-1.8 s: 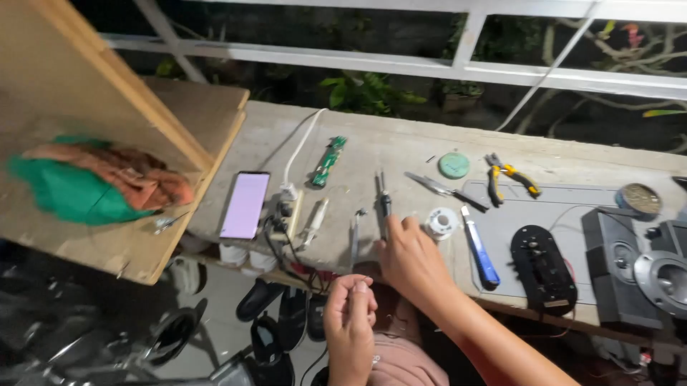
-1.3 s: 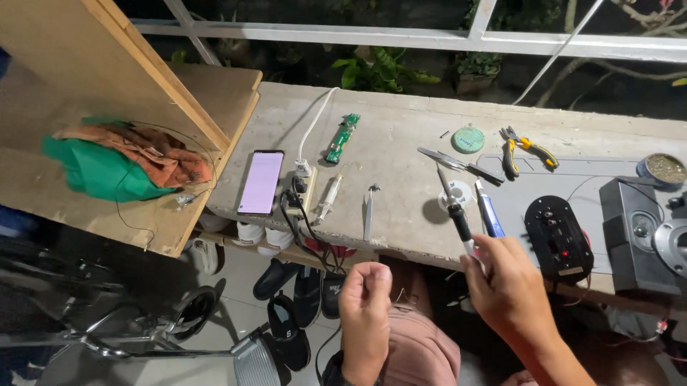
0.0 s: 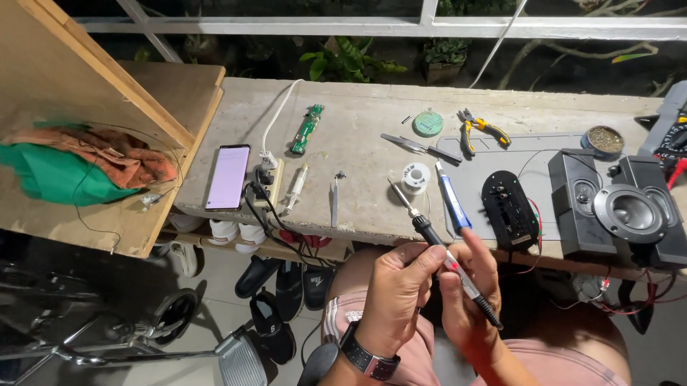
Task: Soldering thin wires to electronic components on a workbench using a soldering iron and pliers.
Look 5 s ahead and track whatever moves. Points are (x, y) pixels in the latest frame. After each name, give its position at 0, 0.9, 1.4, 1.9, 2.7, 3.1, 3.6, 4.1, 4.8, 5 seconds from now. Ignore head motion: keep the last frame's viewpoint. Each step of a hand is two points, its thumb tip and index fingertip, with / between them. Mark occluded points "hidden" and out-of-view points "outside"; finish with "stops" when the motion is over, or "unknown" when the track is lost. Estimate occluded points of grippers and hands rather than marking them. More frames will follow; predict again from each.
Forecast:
black and white soldering iron: (438, 246) (576, 278) outside outside outside (553, 254) (446, 245) (448, 244) (491, 246) (482, 233)
round tin of brass wool: (603, 142) (603, 142) (603, 142) (604, 136) (564, 109) (402, 202) (377, 215) stops
thin wire: hidden hidden outside outside (679, 234) (503, 244) (412, 243) (367, 270) (355, 227) (351, 221)
left hand: (442, 249)/(439, 255) (493, 253)/(523, 238) (640, 240)/(628, 195) (588, 138)/(598, 103) (561, 127)/(563, 91) (408, 219)/(404, 181) (382, 237)/(387, 225) (356, 235)/(363, 237) (360, 222)/(355, 229) (357, 218)/(352, 224)
right hand: (450, 278)/(469, 232) (528, 305)/(559, 303) (676, 291)/outside outside (669, 252)/outside (514, 268)/(544, 275) (421, 261)/(438, 266) (448, 259)/(466, 237) (501, 246)/(495, 241) (482, 236)/(488, 224)

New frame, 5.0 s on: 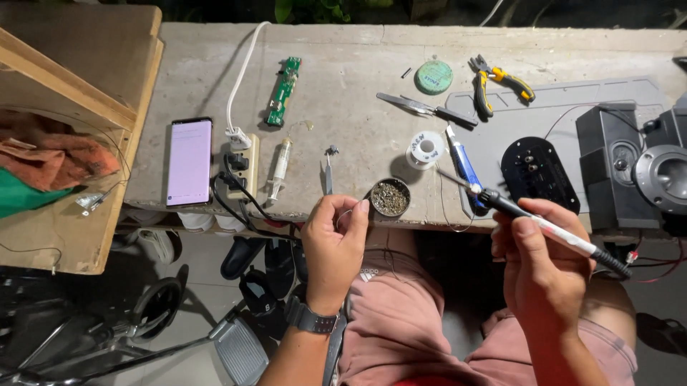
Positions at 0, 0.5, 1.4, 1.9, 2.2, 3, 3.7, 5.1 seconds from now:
black and white soldering iron: (521, 216) (417, 94) (415, 166) (423, 164) (425, 157) (443, 158) (412, 176) (443, 162)
thin wire: (356, 208) (353, 180) (348, 135) (355, 120) (360, 121) (357, 122) (357, 126) (353, 127)
left hand: (363, 204)/(358, 212) (328, 193)/(323, 200) (340, 149)/(340, 156) (338, 130)/(345, 140) (341, 131)/(347, 142) (338, 134)/(345, 146) (343, 138)/(347, 150) (340, 139)/(346, 161)
right hand: (522, 220)/(526, 203) (402, 92)/(402, 77) (410, 171)/(407, 156) (415, 167)/(408, 153) (420, 161)/(412, 149) (441, 153)/(439, 149) (413, 188)/(395, 183) (440, 170)/(446, 153)

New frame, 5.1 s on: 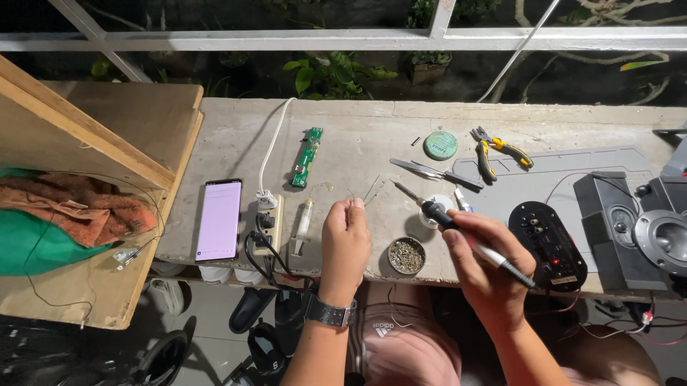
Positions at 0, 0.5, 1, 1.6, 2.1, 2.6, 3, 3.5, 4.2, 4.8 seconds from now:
black and white soldering iron: (454, 227) (425, 240) (457, 251) (366, 218) (355, 223) (407, 216) (489, 246) (473, 278) (480, 279) (503, 291)
thin wire: (369, 191) (366, 192) (366, 206) (344, 246) (341, 249) (339, 259) (366, 251) (378, 255) (368, 251) (386, 245)
left hand: (358, 201)/(363, 221) (354, 203)/(359, 223) (354, 219)/(353, 225) (339, 256)/(337, 238) (336, 261)/(335, 245) (339, 263)/(327, 248) (360, 259)/(357, 259) (366, 258)/(372, 261) (365, 254)/(361, 259) (384, 244)/(378, 249)
right hand: (451, 234)/(456, 219) (424, 257)/(419, 254) (455, 255)/(456, 245) (367, 232)/(356, 218) (359, 238)/(346, 224) (405, 218)/(397, 207) (504, 248)/(500, 241) (466, 281)/(470, 271) (479, 283)/(482, 271) (496, 294)/(503, 282)

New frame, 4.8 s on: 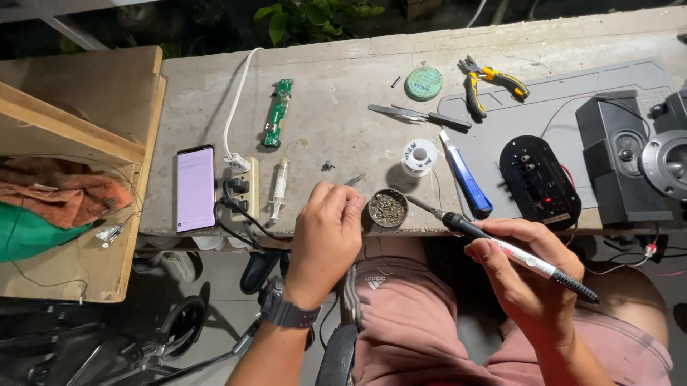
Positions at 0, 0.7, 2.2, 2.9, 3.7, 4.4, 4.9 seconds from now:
black and white soldering iron: (486, 238) (483, 242) (539, 228) (495, 206) (491, 216) (471, 202) (470, 205)
thin wire: (363, 199) (372, 201) (450, 241) (470, 236) (428, 224) (442, 221) (438, 222)
left hand: (359, 199)/(356, 205) (362, 200)/(354, 215) (438, 243)/(442, 244) (459, 242)/(465, 238) (410, 229)/(416, 229) (429, 232)/(432, 232) (422, 230)/(427, 226)
right hand: (479, 241)/(487, 228) (475, 247)/(484, 232) (514, 248)/(515, 245) (495, 233)/(483, 219) (478, 230)/(476, 230) (448, 223)/(454, 215) (449, 226)/(455, 217)

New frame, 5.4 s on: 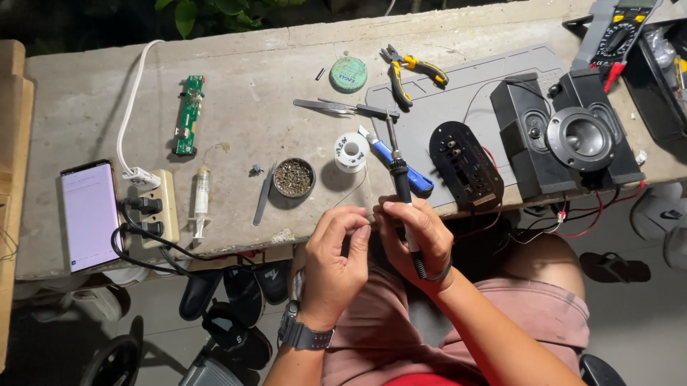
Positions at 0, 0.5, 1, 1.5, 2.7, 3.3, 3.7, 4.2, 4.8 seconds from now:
black and white soldering iron: (404, 193) (403, 196) (407, 190) (407, 191) (471, 260) (474, 256) (416, 200) (417, 195) (439, 217)
right hand: (382, 215)/(389, 207) (377, 216)/(385, 207) (379, 212)/(392, 204) (378, 213)/(390, 205) (471, 288)/(485, 257) (468, 286)/(471, 264) (382, 232)/(401, 204) (377, 224)/(401, 200) (407, 241)/(423, 227)

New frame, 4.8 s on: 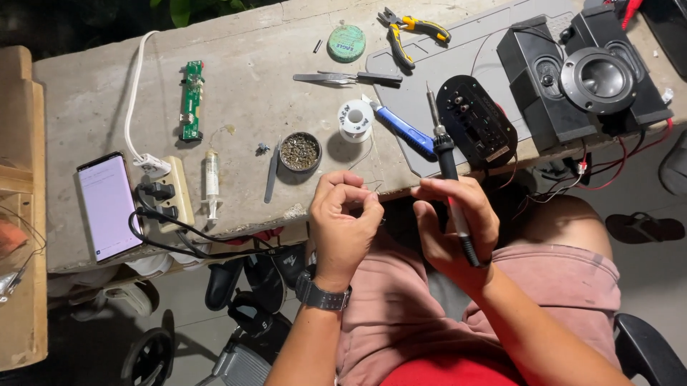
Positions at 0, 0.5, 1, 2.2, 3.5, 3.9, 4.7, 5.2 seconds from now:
black and white soldering iron: (449, 172) (473, 191) (483, 188) (479, 185) (436, 172) (439, 172) (429, 169) (424, 171)
thin wire: (376, 188) (377, 185) (378, 179) (376, 178) (385, 185) (391, 182) (382, 180) (380, 182)
left hand: (372, 197)/(370, 200) (374, 195)/(371, 198) (374, 192)/(373, 196) (374, 189)/(374, 192) (364, 182)/(354, 172) (368, 176)/(363, 171) (372, 172)/(370, 166) (373, 173)/(371, 173)
right hand: (418, 201)/(433, 183) (470, 204)/(474, 175) (491, 188)/(485, 177) (490, 186)/(478, 172) (396, 190)/(407, 196) (399, 188)/(413, 194) (389, 183)/(403, 190) (389, 186)/(400, 191)

